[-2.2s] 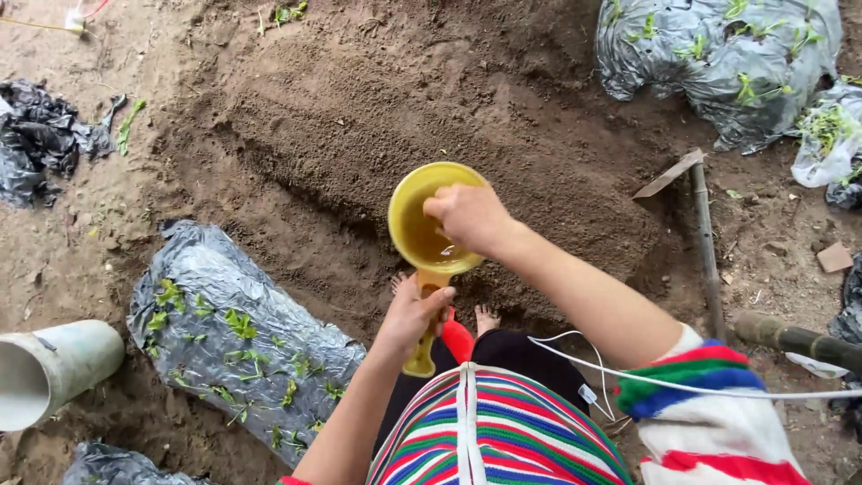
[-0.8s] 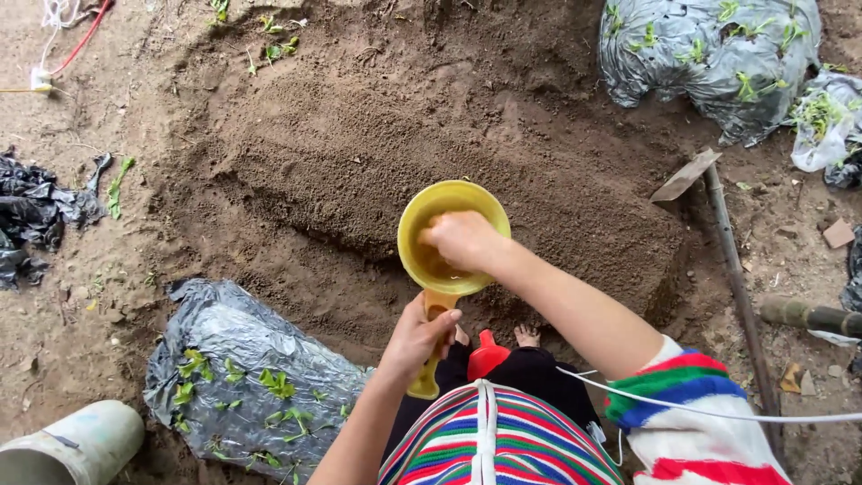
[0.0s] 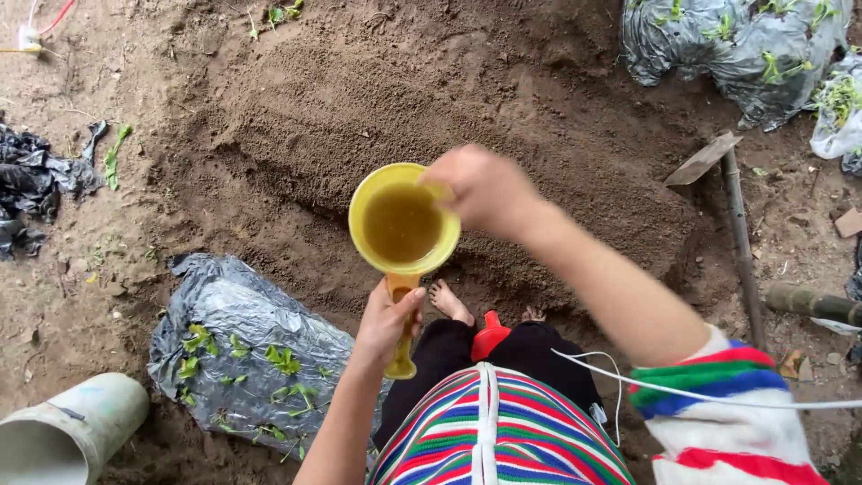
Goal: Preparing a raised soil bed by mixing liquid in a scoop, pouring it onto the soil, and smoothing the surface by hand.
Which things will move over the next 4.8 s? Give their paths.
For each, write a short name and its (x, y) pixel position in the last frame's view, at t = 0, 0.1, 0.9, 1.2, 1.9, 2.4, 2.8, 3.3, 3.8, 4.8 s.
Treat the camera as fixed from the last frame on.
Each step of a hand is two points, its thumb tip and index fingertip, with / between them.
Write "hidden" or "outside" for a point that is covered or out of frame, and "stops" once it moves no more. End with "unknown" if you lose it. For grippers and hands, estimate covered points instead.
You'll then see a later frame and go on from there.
yellow plastic scoop with handle: (404, 236) (417, 228) (310, 268) (329, 238) (228, 225) (234, 161) (158, 156) (107, 64) (42, 70) (20, 68)
left hand: (424, 289)/(415, 289) (432, 285)/(423, 286) (349, 307)/(346, 312) (364, 288)/(361, 290) (270, 266)/(266, 273) (261, 211)/(260, 213) (195, 199)/(197, 205) (125, 123)/(126, 128) (70, 118)/(69, 121) (45, 116)/(49, 122)
right hand: (443, 191)/(430, 178) (413, 225)/(414, 227) (469, 132)/(457, 111) (325, 231)/(315, 226) (323, 40)/(307, 35) (248, 161)/(251, 162) outside (119, 69)/(123, 75) outside outside

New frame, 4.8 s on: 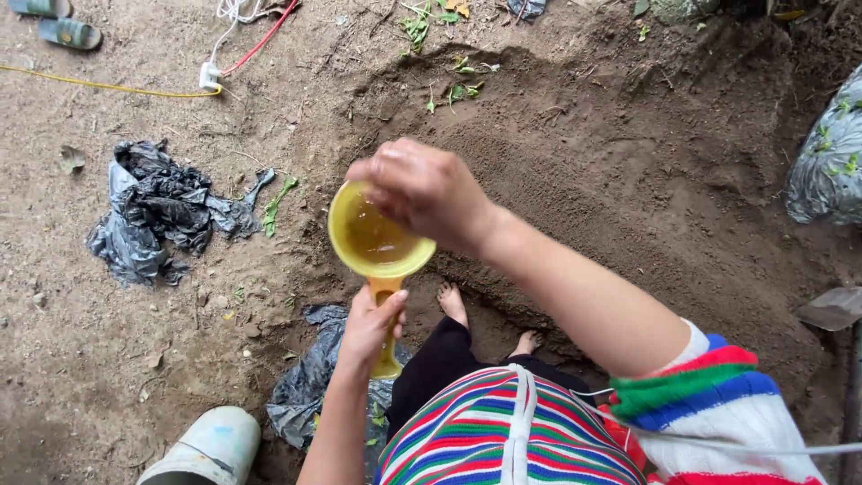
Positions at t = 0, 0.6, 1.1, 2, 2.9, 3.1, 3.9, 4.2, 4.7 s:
yellow plastic scoop with handle: (382, 241) (380, 275) (468, 282) (581, 310) (534, 318) (554, 313) (364, 270) (425, 264) (539, 277)
left hand: (405, 294)/(402, 295) (406, 327)/(399, 324) (482, 342)/(472, 327) (581, 376)/(568, 356) (542, 377)/(529, 366) (556, 375)/(544, 362) (385, 322)/(375, 325) (434, 321)/(425, 317) (527, 334)/(517, 322)
right hand: (374, 194)/(358, 182) (465, 232)/(450, 214) (497, 219)/(486, 199) (561, 287)/(552, 286) (672, 307)/(668, 282) (539, 307)/(540, 297) (491, 221)/(480, 207) (520, 226)/(516, 201) (608, 257)/(615, 234)

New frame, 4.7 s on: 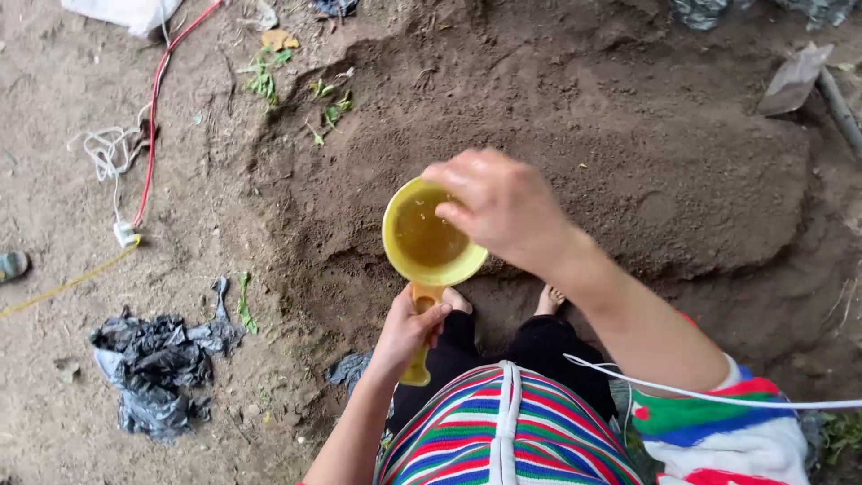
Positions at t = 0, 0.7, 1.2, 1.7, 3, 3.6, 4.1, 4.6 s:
yellow plastic scoop with handle: (434, 248) (520, 273) (653, 252) (614, 272) (466, 372) (538, 293) (470, 336) (590, 297)
left hand: (450, 305)/(439, 298) (551, 323)/(539, 319) (679, 313)/(658, 305) (646, 321)/(634, 325) (514, 398)/(506, 405) (574, 345)/(560, 336) (509, 371)/(499, 373) (629, 350)/(610, 341)
right hand: (438, 208)/(429, 185) (632, 185)/(622, 165) (692, 225)/(681, 207) outside (519, 218)/(486, 192) (516, 282)/(509, 277) (579, 204)/(564, 189) (590, 282)/(583, 280)

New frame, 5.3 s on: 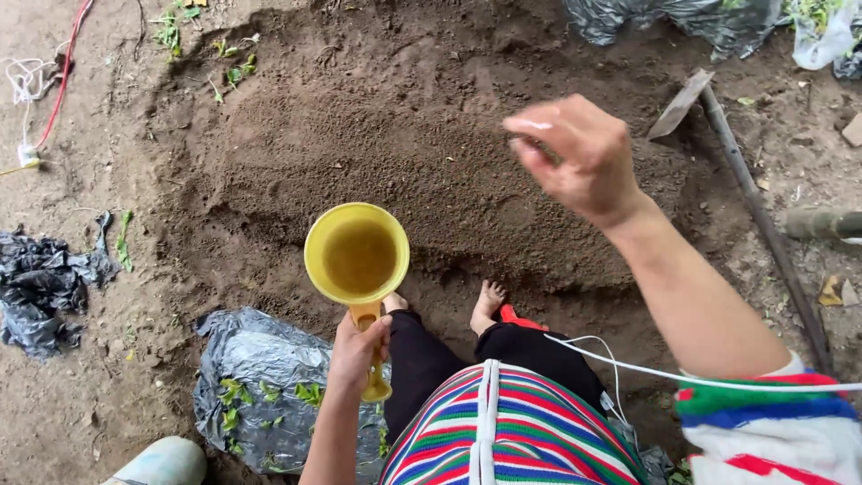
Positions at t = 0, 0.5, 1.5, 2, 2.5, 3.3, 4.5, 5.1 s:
yellow plastic scoop with handle: (358, 269) (489, 251) (528, 236) (668, 202) (586, 206) (647, 239) (574, 245) (449, 258)
left hand: (391, 316)/(380, 314) (504, 313)/(494, 298) (533, 294)/(520, 287) (653, 274)/(634, 259) (585, 272)/(569, 259) (629, 305)/(615, 284) (569, 309)/(552, 289) (469, 317)/(457, 306)
right hand: (512, 150)/(505, 128) (496, 236)/(489, 229) (732, 178)/(759, 122) (716, 184)/(714, 145) unknown

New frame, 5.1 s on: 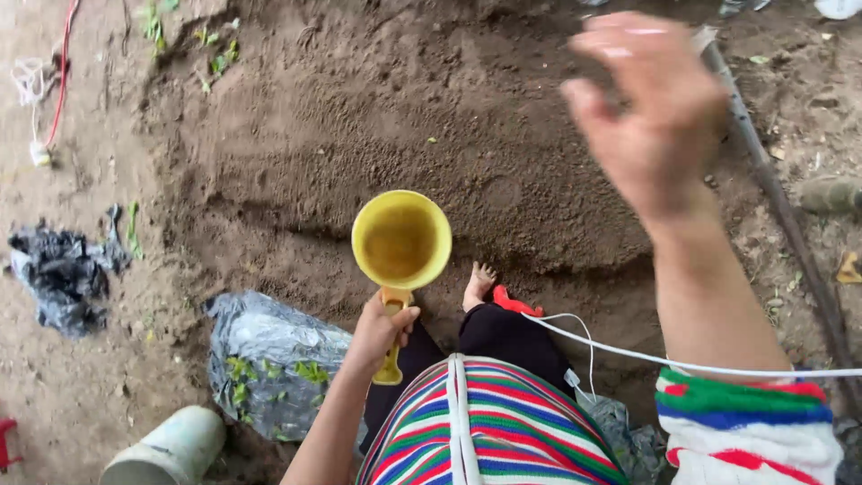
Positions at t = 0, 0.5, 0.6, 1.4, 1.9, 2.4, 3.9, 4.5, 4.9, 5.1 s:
yellow plastic scoop with handle: (400, 255) (400, 266) (422, 261) (401, 266) (428, 252) (326, 228) (228, 200) (275, 192) (259, 206) (202, 216)
left hand: (419, 313)/(410, 302) (419, 322)/(411, 311) (436, 320)/(428, 304) (416, 321)/(407, 315) (431, 317)/(424, 299) (324, 285)/(317, 278) (232, 258)/(224, 252) (268, 257)/(268, 242) (256, 266)/(254, 253) (213, 268)/(207, 269)
right hand: (569, 85)/(573, 60) (455, 210)/(439, 196) (425, 248)/(416, 240) (707, 131)/(727, 105) (433, 244)/(427, 236) (337, 88)/(317, 42) (583, 131)/(588, 105) (283, 182)/(276, 175) (163, 104)/(140, 86) (263, 38)/(252, 35)

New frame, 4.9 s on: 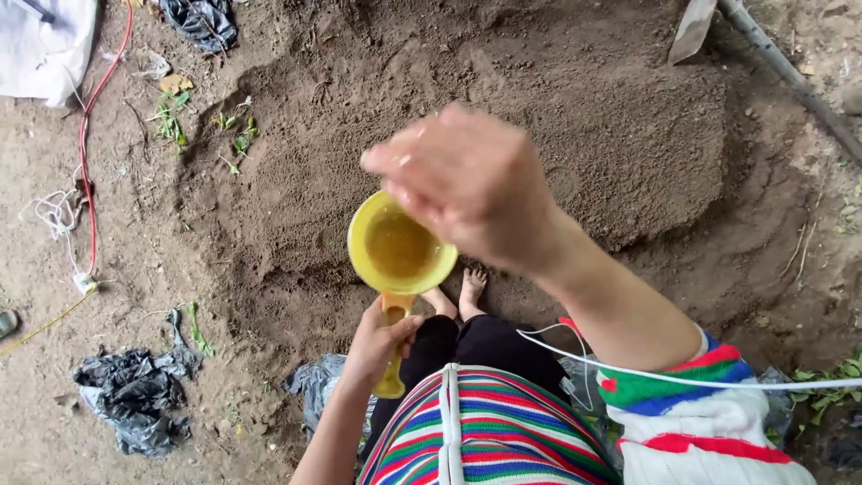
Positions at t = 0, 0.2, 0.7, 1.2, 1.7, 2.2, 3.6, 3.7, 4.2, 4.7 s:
yellow plastic scoop with handle: (403, 256) (350, 283) (299, 276) (265, 256) (133, 293) (173, 287) (195, 277) (185, 277) (66, 297) (43, 285)
left hand: (422, 317)/(410, 305) (379, 331)/(369, 334) (328, 327)/(320, 326) (261, 320)/(264, 303) (158, 346)/(149, 340) (186, 344)/(190, 329) (209, 338)/(210, 321) (199, 340)/(200, 324) (87, 350)/(81, 343) (52, 340)/(60, 326)
right hand: (392, 175)/(384, 162) (444, 82)/(436, 82) (425, 160)/(412, 147) (243, 223)/(231, 219) (184, 133)/(155, 122) (179, 268)/(161, 254) (215, 280)/(215, 273) (161, 283)/(150, 269) outside outside

